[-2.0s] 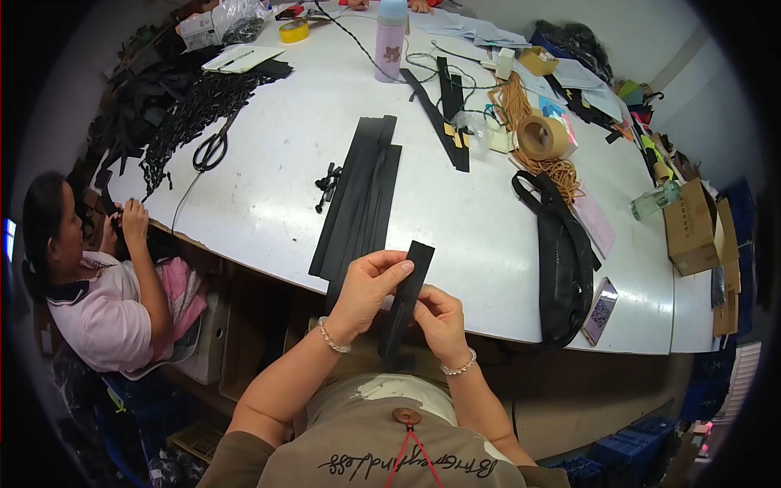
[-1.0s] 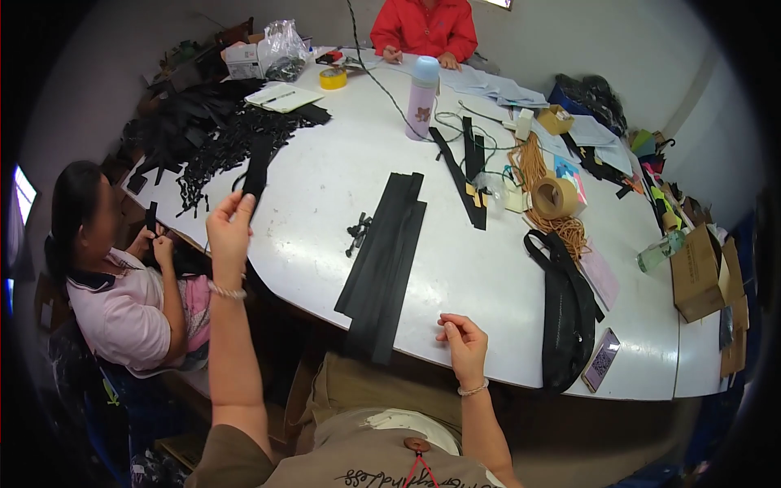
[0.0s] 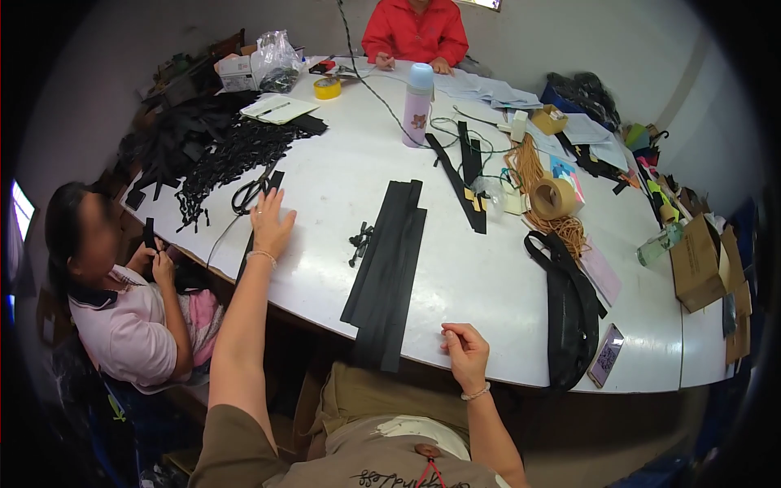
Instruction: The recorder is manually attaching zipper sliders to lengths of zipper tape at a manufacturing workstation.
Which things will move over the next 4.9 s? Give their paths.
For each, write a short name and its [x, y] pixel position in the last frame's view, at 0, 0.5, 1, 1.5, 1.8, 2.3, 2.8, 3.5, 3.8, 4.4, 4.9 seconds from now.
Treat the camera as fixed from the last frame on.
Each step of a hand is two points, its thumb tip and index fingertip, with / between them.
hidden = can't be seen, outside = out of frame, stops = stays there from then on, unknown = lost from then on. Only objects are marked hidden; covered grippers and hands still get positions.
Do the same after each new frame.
black zipper tape: [405, 288] [405, 288] [401, 287] [442, 322] [448, 365] [490, 382] [460, 376] [462, 369] [465, 368] [468, 373] [463, 379]
black zipper slider with pull tab: hidden hidden hidden hidden hidden [466, 360] [436, 341] [442, 346] [440, 352] [438, 350] [437, 338]
left hand: [292, 214]/[280, 192] [373, 226]/[368, 219] [383, 236]/[378, 231] [443, 287]/[442, 279] [460, 343]/[461, 340] [457, 335]/[486, 352] [440, 341]/[448, 309] [450, 351]/[459, 336] [442, 352]/[453, 347] [445, 350]/[453, 346] [436, 342]/[444, 334]
right hand: [451, 333]/[447, 328] [445, 329]/[442, 323] [410, 259]/[420, 262] [445, 329]/[451, 342] [470, 355]/[458, 350] [538, 365]/[531, 358] [458, 360]/[453, 361] [452, 358]/[460, 351] [458, 362]/[459, 357] [452, 361]/[453, 358] [474, 346]/[457, 357]

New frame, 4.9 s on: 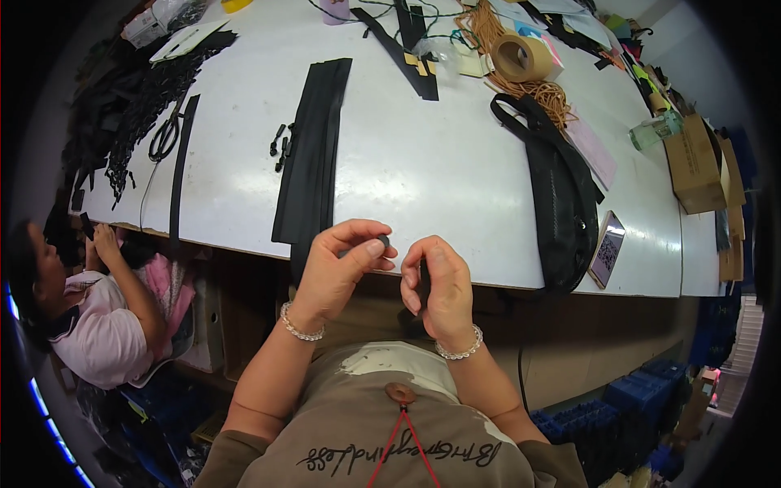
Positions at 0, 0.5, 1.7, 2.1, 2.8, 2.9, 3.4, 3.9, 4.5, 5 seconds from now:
black zipper tape: [421, 296] [418, 276] [402, 279] [400, 263] [386, 261] [388, 262] [398, 263] [403, 241] [416, 261] [409, 260]
black zipper slider with pull tab: [382, 242] [398, 231] [409, 226] [400, 217] [391, 220] [389, 210] [404, 196] [417, 200] [429, 202] [421, 202]
left hand: [381, 248]/[391, 235] [395, 232]/[405, 219] [415, 244]/[407, 228] [402, 235]/[402, 231] [394, 230]/[391, 227] [399, 229]/[396, 226] [387, 211]/[397, 215] [391, 219]/[393, 220] [412, 247]/[407, 239] [406, 241]/[400, 239]
right hand: [432, 248]/[413, 264] [433, 227]/[418, 251] [425, 212]/[432, 211] [421, 211]/[414, 209] [418, 220]/[408, 221] [414, 227]/[411, 223] [414, 224]/[422, 219] [447, 214]/[440, 212] [442, 231]/[436, 215] [430, 232]/[426, 216]

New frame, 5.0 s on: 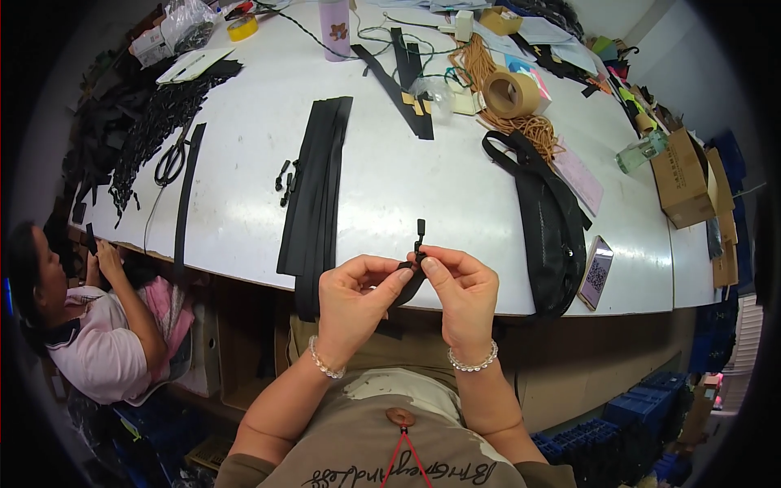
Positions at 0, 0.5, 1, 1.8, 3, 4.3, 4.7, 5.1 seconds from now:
black zipper tape: [409, 290] [403, 287] [413, 289] [417, 295] [402, 311] [400, 315] [395, 304] [397, 310]
black zipper slider with pull tab: [420, 237] [416, 239] [424, 239] [420, 254] [409, 276] [408, 284] [398, 271] [403, 278]
left hand: [406, 273]/[400, 271] [404, 266]/[400, 261] [408, 276]/[406, 267] [415, 282]/[412, 274] [401, 276]/[412, 269] [401, 280]/[411, 277] [391, 268]/[401, 266] [394, 275]/[405, 273]
right hand: [428, 264]/[425, 250] [429, 263]/[418, 250] [426, 266]/[428, 259] [430, 269]/[434, 257] [419, 286]/[420, 295] [415, 290]/[422, 299] [409, 284]/[409, 290] [409, 285]/[415, 292]

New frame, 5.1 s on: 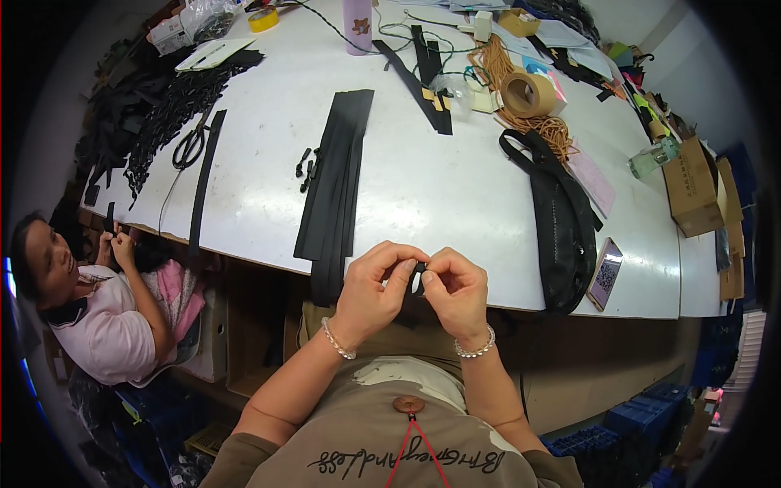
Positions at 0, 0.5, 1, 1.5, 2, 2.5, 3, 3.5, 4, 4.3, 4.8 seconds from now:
black zipper tape: [412, 298] [405, 298] [404, 296] [402, 311] [400, 317] [402, 307] [404, 311] [410, 310] stops
black zipper slider with pull tab: [420, 267] [408, 262] [410, 262] [415, 281] [412, 290] [405, 273] [410, 278] [419, 279] [415, 279] [417, 270] [410, 276]
left hand: [411, 263]/[422, 262] [403, 260]/[412, 257] [402, 261]/[409, 254] [408, 280]/[416, 273] [406, 290]/[414, 286] [402, 284]/[407, 272] [405, 290]/[406, 275] [414, 295]/[412, 270] [410, 294]/[406, 271] [407, 295]/[406, 287] [407, 294]/[404, 290]
right hand: [426, 274]/[431, 281] [418, 273]/[418, 273] [420, 271]/[418, 279] [418, 291]/[430, 296] [418, 300]/[427, 304] [415, 287]/[415, 280] [416, 290]/[417, 277] [427, 288]/[431, 277] stops

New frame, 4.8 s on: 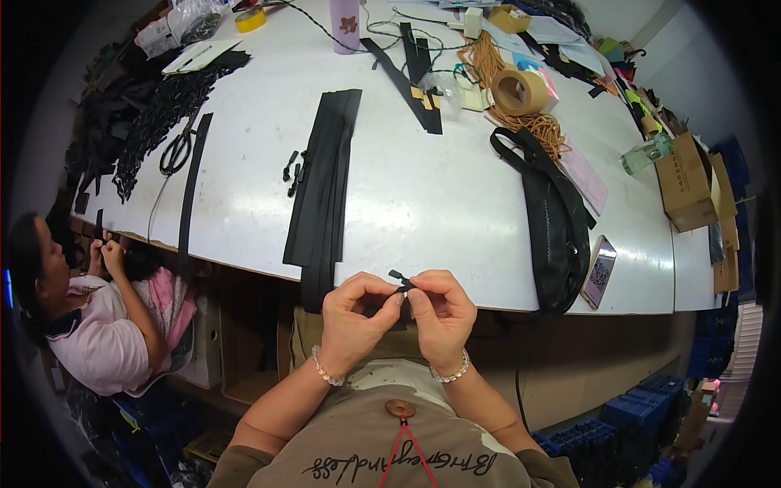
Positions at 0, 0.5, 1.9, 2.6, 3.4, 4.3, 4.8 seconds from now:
black zipper tape: [404, 315] [399, 313] [387, 320] [384, 324] [387, 319] [388, 328] [391, 325]
black zipper slider with pull tab: [402, 279] [399, 284] [399, 296] [399, 296] [393, 288] [398, 302] [398, 297]
left hand: [399, 298]/[396, 294] [397, 292]/[399, 272] [390, 295]/[396, 285] [392, 298]/[397, 291] [387, 291]/[392, 279] [392, 303]/[395, 298] [394, 303]/[399, 289]
right hand: [414, 293]/[417, 283] [409, 292]/[410, 279] [405, 306]/[413, 313] [405, 308]/[412, 314] [404, 296]/[400, 303] [405, 312]/[413, 314] [407, 305]/[412, 307]

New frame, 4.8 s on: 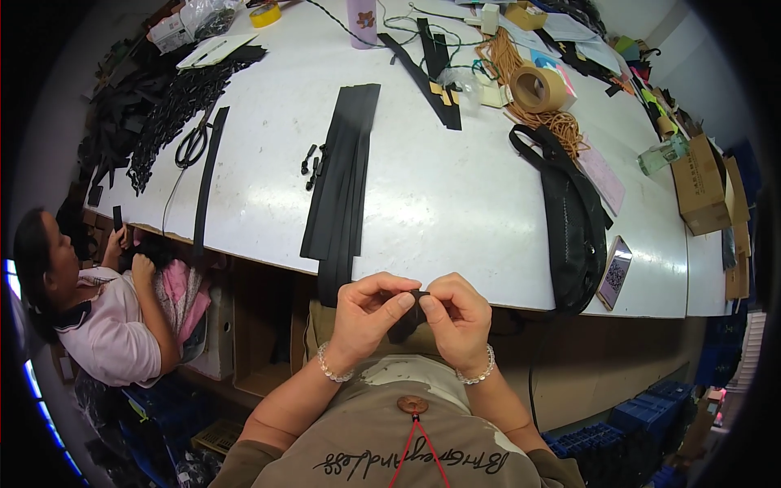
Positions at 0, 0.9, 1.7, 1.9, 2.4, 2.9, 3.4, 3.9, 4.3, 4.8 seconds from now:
left hand: [412, 300]/[417, 285] [416, 306]/[416, 299] [412, 303]/[411, 300] [412, 303]/[411, 297] [412, 309]/[414, 304] [409, 312]/[411, 309] [409, 312]/[409, 306] [412, 312]/[415, 301] stops

